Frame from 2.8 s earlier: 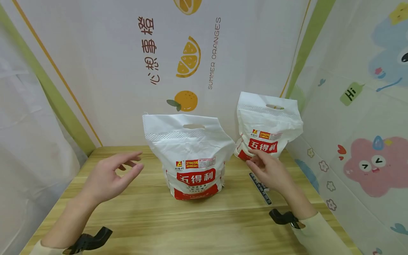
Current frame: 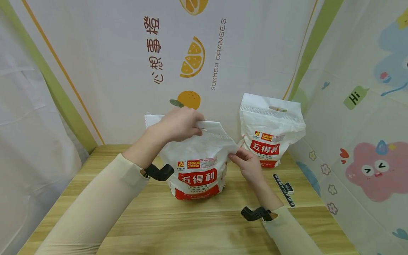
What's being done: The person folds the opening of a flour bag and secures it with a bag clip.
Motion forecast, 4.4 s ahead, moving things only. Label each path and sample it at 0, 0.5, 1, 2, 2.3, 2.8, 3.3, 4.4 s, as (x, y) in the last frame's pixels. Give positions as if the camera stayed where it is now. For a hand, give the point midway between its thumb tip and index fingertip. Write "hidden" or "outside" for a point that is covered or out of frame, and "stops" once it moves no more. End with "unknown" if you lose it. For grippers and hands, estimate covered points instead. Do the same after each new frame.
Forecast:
left hand: (198, 133) (197, 133) (204, 138) (200, 140) (201, 139) (204, 137) (204, 138) (204, 140)
right hand: (226, 153) (226, 153) (233, 154) (225, 156) (226, 155) (221, 153) (219, 154) (217, 152)

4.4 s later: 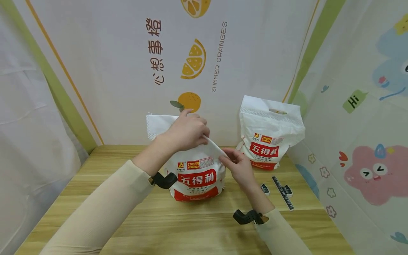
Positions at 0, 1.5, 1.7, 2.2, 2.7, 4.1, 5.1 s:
right hand: (217, 154) (214, 152) (216, 155) (217, 156) (220, 158) (258, 167) (260, 187)

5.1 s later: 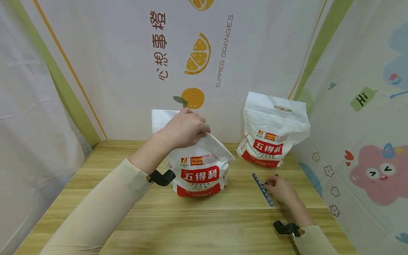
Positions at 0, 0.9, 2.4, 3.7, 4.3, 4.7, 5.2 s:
black and white bag clip: (263, 190) (263, 192) (265, 165) (269, 147) (269, 139) (268, 138) (263, 136)
right hand: (263, 185) (264, 188) (266, 165) (270, 149) (272, 141) (272, 140) (267, 136)

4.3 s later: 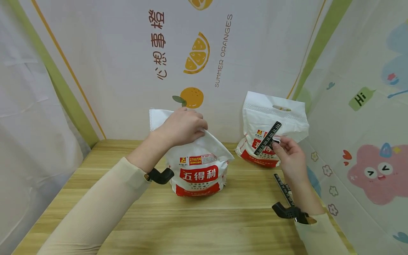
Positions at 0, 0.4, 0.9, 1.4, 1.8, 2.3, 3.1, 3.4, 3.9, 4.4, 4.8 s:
black and white bag clip: (268, 139) (267, 138) (262, 136) (245, 134) (233, 135) (226, 138) (218, 143) stops
left hand: (202, 132) (202, 133) (202, 132) (202, 132) (202, 132) (202, 131) (196, 126) stops
right hand: (271, 141) (271, 139) (266, 135) (248, 134) (237, 134) (230, 136) (222, 140) (220, 141) stops

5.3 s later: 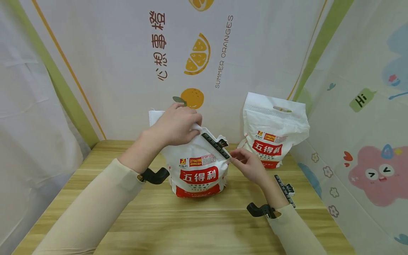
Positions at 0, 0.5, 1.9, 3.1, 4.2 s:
left hand: (194, 130) (195, 132) (182, 117) (159, 136) (159, 145)

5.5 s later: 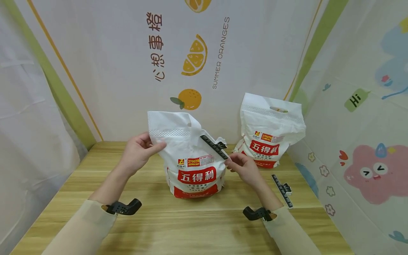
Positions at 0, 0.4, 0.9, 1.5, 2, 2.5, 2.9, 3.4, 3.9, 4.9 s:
white and red flour bag: (192, 156) (192, 156) (192, 156) (192, 156) (192, 156) (192, 155) (191, 154) (184, 150) (175, 148) (157, 143)
left hand: (161, 140) (162, 140) (161, 140) (177, 169) (179, 171) (179, 170) (177, 169) (171, 165) (163, 163) (146, 157)
right hand: (223, 161) (223, 161) (223, 160) (214, 169) (211, 171) (211, 170) (209, 170) (202, 166) (195, 165) (177, 158)

